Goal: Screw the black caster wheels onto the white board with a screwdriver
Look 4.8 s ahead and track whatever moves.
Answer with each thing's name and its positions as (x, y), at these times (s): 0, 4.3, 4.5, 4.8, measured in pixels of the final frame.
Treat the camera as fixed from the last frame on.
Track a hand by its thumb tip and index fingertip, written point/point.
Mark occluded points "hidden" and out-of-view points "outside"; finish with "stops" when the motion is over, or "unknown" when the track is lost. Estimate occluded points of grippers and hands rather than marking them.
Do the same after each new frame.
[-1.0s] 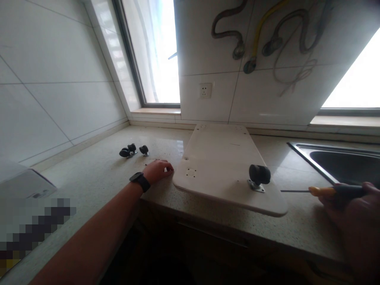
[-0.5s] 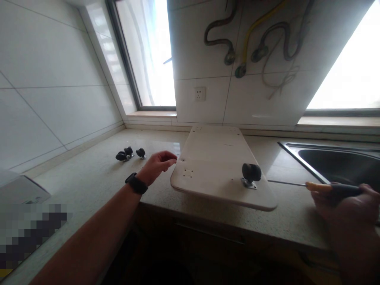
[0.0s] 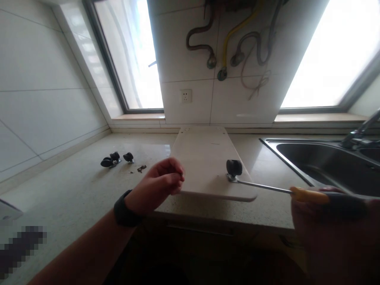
yellow and black screwdriver: (306, 196) hidden (267, 151) (266, 151)
small dark screw: (183, 174) hidden (238, 176) (239, 176)
left hand: (182, 177)/(179, 174) (200, 193)/(205, 208) stops

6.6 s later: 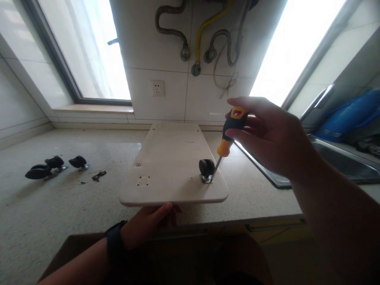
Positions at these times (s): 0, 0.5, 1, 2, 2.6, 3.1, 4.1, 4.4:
right hand: (227, 135)/(229, 102) (225, 138)/(227, 109) (226, 132)/(231, 108) (228, 133)/(234, 112) (225, 132)/(234, 109) (222, 131)/(235, 116) (221, 130)/(230, 116) (233, 130)/(224, 96)

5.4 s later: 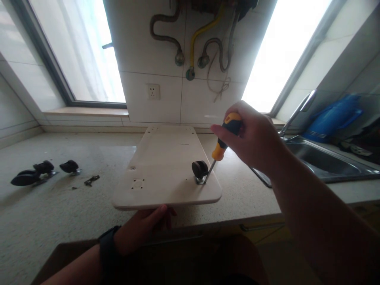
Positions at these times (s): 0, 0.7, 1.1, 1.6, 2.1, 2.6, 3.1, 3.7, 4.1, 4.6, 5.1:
yellow and black screwdriver: (219, 150) (216, 148) (216, 149) (214, 149) (215, 150) (215, 149) (250, 158) (218, 167) (234, 187) (232, 185) (230, 181)
left hand: (167, 203)/(173, 216) (167, 203)/(173, 216) (166, 203)/(173, 216) (167, 202)/(173, 215) (166, 203)/(173, 216) (166, 201)/(172, 215) (166, 201)/(172, 216) (194, 253)/(190, 246) (196, 206)/(189, 182) (199, 206)/(186, 187) (198, 206)/(185, 188)
right hand: (212, 130)/(224, 123) (216, 135)/(213, 113) (214, 138)/(221, 115) (215, 139)/(214, 114) (213, 141)/(218, 116) (211, 138)/(217, 115) (231, 138)/(236, 126) (200, 176)/(209, 166) (200, 174)/(202, 163) (200, 175)/(200, 163) (201, 177)/(197, 163)

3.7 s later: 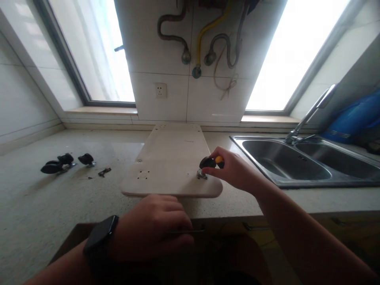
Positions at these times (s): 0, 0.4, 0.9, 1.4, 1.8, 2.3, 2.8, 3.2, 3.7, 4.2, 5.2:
yellow and black screwdriver: (221, 162) (236, 182) (233, 180) (232, 176) (229, 174) (229, 173) (228, 175) (228, 177) stops
left hand: (193, 238)/(190, 233) (197, 198)/(192, 176) (200, 199)/(188, 181) (199, 198)/(187, 181) (199, 198)/(187, 182) (199, 198)/(186, 182) (199, 197)/(188, 181) (198, 196)/(188, 181) (188, 195)/(193, 176) (187, 195)/(196, 176) (188, 196)/(196, 174)
right hand: (202, 170)/(212, 162) (202, 168)/(206, 158) (202, 169)/(203, 158) (203, 171)/(200, 158) (203, 173)/(197, 159) (203, 172)/(198, 159) (201, 171)/(200, 158) (201, 171)/(202, 158) (201, 170)/(204, 157) stops

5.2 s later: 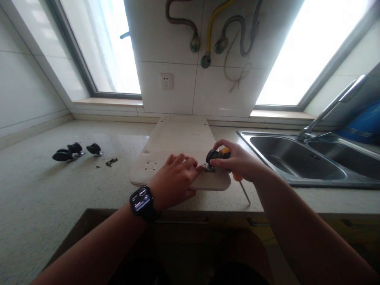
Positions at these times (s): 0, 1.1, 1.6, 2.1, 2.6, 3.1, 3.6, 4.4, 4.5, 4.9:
yellow and black screwdriver: (237, 175) (239, 174) (237, 174) (236, 174) (227, 165) (226, 172) (226, 173) (233, 178) (237, 182) (279, 195)
black caster wheel: (213, 159) (212, 159) (210, 160) (210, 162) (210, 165) (210, 172) (211, 173) (211, 174) (211, 174) (209, 183)
left hand: (194, 189)/(203, 167) (194, 187)/(201, 169) (194, 187)/(200, 168) (194, 188)/(200, 170) (192, 191)/(201, 172) (193, 202)/(201, 179) stops
right hand: (208, 162)/(214, 151) (210, 163)/(212, 152) (210, 166)/(210, 154) (210, 167)/(209, 155) (209, 173)/(211, 162) (210, 181)/(211, 170) (209, 181)/(212, 170) (213, 181)/(216, 169) (215, 181)/(218, 169) (298, 178)/(291, 176)

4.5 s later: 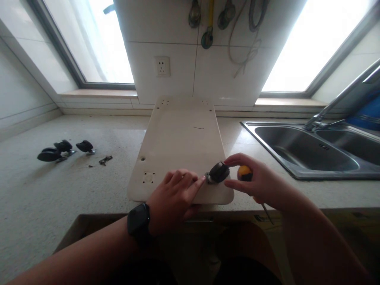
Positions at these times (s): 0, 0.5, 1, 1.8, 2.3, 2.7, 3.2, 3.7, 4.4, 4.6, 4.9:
yellow and black screwdriver: (249, 182) (297, 194) (269, 225) (236, 201) (229, 174) (229, 176) (227, 179) (226, 179) stops
black caster wheel: (218, 173) (216, 181) (219, 177) (214, 172) (214, 169) stops
small dark screw: (90, 166) (90, 166) (90, 166) (90, 166) (90, 166) (89, 166) hidden hidden (168, 183) stops
left hand: (197, 204)/(205, 177) (198, 203)/(206, 177) (199, 210)/(215, 185) (189, 197)/(202, 191) (59, 158)/(60, 156) (88, 167)/(91, 166) (87, 145)/(90, 141) (162, 171)/(166, 168) (167, 182)/(165, 181) stops
right hand: (223, 181)/(225, 166) (324, 175)/(312, 172) (280, 188)/(258, 186) (257, 176)/(245, 177) (254, 166)/(240, 168) (255, 167)/(240, 167) (255, 166)/(240, 170) (255, 167)/(242, 170) stops

